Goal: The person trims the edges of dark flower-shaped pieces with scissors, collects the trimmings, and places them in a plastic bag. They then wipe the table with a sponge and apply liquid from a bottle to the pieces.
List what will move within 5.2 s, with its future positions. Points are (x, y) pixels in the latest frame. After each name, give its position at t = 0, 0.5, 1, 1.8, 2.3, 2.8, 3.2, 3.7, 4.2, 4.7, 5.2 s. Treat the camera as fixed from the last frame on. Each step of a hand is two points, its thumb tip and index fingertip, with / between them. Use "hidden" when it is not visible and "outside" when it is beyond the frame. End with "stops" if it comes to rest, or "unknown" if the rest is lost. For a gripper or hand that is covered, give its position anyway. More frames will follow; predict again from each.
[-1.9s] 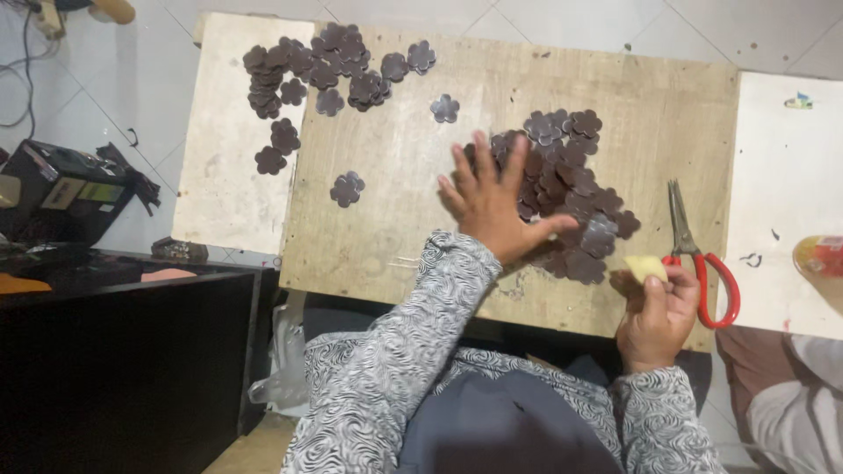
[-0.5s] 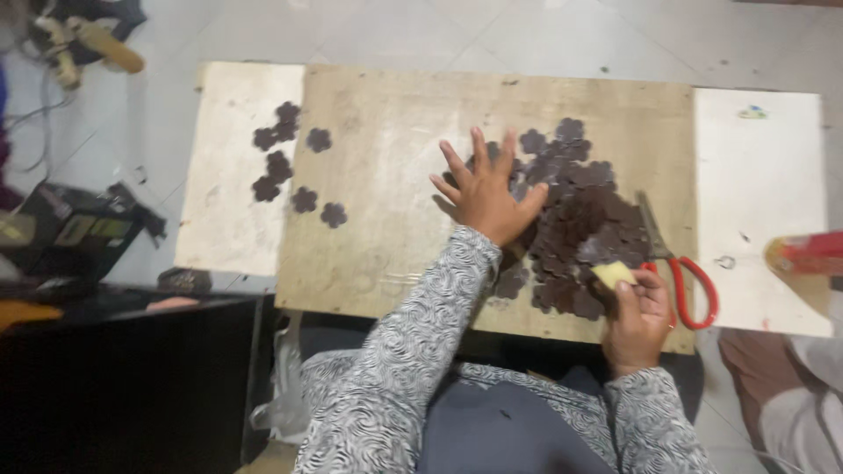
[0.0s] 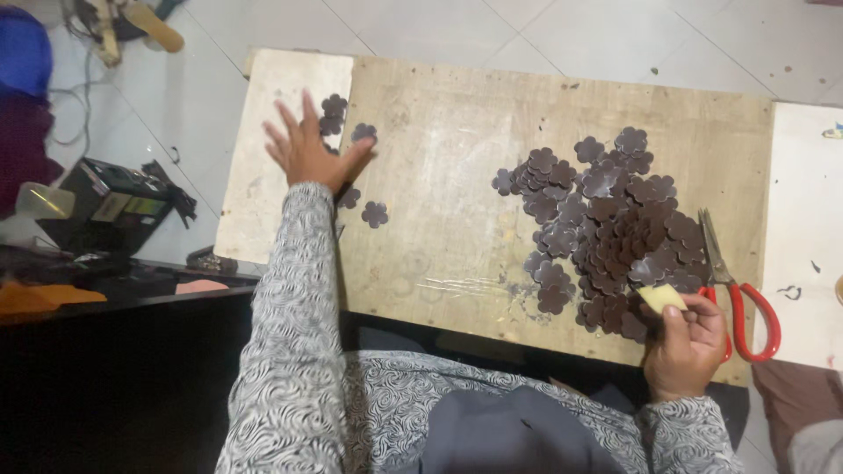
red-handled scissors: (727, 287) (727, 287) (727, 287) (727, 287) (727, 287) (722, 326) (798, 355) (605, 411) (423, 399) (503, 367) hidden
small yellow sponge: (661, 298) (654, 296) (648, 286) (709, 327) (737, 342) (771, 380) (797, 395) outside (765, 335) (747, 339) (727, 347)
pile of dark flower-shaped pieces: (609, 234) (609, 234) (609, 234) (621, 208) stops
small cluster of dark flower-shaped pieces: (333, 132) (453, 143) hidden hidden hidden hidden hidden hidden hidden hidden hidden
left hand: (380, 141)/(304, 86) (478, 163)/(463, 133) (529, 276)/(465, 188) (625, 309)/(608, 229) (662, 367)/(677, 343) (718, 387)/(732, 379) (829, 442)/outside (599, 434)/(616, 403) (372, 364)/(387, 355) (472, 322)/(475, 317) (509, 298)/(516, 292)
right hand: (673, 306)/(683, 294) (664, 305)/(676, 293) (655, 300)/(663, 284) (704, 337)/(726, 337) (736, 356)/(758, 351) (779, 392)/(803, 384) outside outside (801, 357)/(792, 340) (778, 355)/(766, 341) (750, 361)/(743, 345)

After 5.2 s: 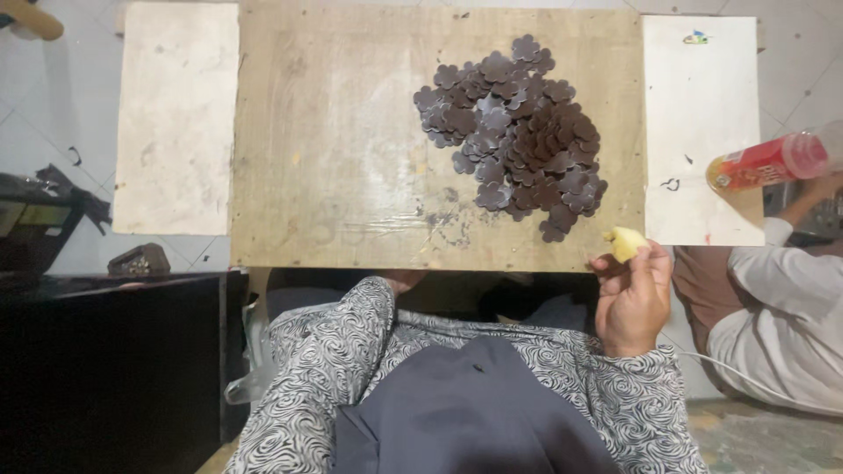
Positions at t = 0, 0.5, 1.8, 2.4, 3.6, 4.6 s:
small yellow sponge: (627, 244) (619, 245) (539, 185) (491, 202) (633, 162) (655, 158)
pile of dark flower-shaped pieces: (518, 134) (518, 134) (518, 134) (518, 134) (572, 140) (569, 134)
left hand: (440, 239)/(447, 234) (457, 244)/(451, 236) (500, 231)/(497, 199) (463, 224)/(446, 194) (591, 61)/(546, 15) (556, 227)/(518, 145)
right hand: (646, 251)/(640, 239) (637, 251)/(631, 240) (545, 186)/(551, 179) (500, 206)/(503, 187) (626, 167)/(651, 159) (641, 163)/(682, 151)

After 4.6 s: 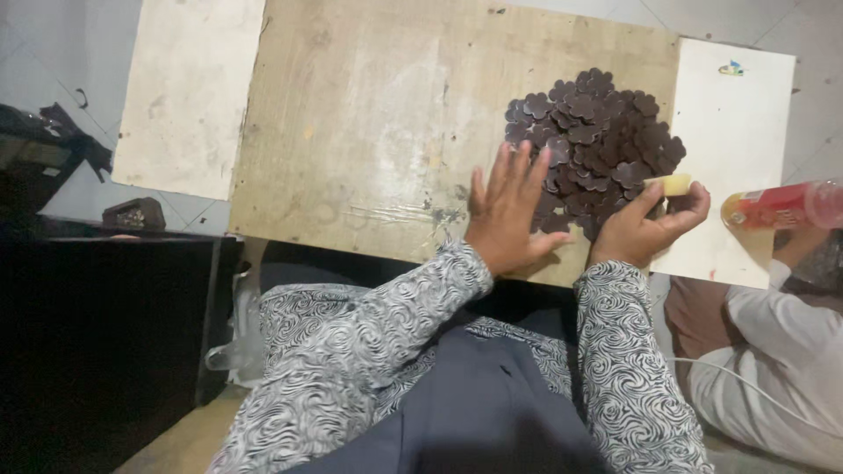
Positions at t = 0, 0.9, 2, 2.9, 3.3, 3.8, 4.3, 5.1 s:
small yellow sponge: (672, 184) (637, 180) hidden (530, 197) (524, 211) (517, 228) (487, 235) (515, 227)
single dark flower-shaped piece: hidden (512, 172) (484, 210) (481, 218) (473, 218) (473, 219) (468, 233) (479, 225)
left hand: (561, 240)/(536, 151) (514, 186)/(500, 166) (489, 252)/(481, 217) (480, 237)/(469, 208) (476, 234)/(470, 211) (481, 242)/(462, 210) (463, 249)/(460, 209) (486, 254)/(471, 217)
right hand: (657, 188)/(700, 181) (620, 187)/(657, 180) (487, 204)/(491, 197) (532, 204)/(542, 195) (491, 225)/(498, 203) (515, 228)/(534, 205) (483, 233)/(495, 210) (511, 229)/(532, 213)

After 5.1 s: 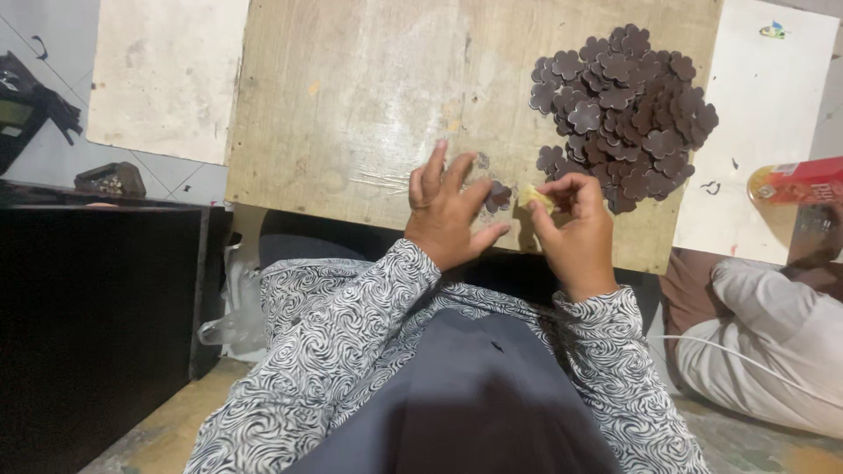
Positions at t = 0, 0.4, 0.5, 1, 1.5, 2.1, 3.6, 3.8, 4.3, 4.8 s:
small yellow sponge: (536, 199) (509, 211) (494, 212) (505, 198) (563, 202) (557, 214) (530, 210) (505, 213) (506, 206) (626, 207)
single dark flower-shaped piece: (497, 196) (497, 194) (494, 191) (496, 194) (502, 206) (498, 201) (490, 198) (504, 192) (504, 190) (554, 104)
left hand: (502, 227)/(488, 188) (495, 235)/(487, 194) (491, 234)/(486, 193) (499, 240)/(485, 200) (493, 222)/(496, 194) (501, 218)/(508, 194) (474, 188)/(502, 180) (478, 190)/(510, 181) (481, 191)/(512, 182) (475, 106)/(550, 69)
right hand: (531, 202)/(554, 184) (503, 213)/(520, 189) (503, 213)/(517, 191) (519, 200)/(535, 184) (573, 211)/(597, 199) (566, 229)/(568, 209) (525, 237)/(523, 220) (521, 229)/(522, 212) (523, 228)/(527, 211) (631, 215)/(644, 204)

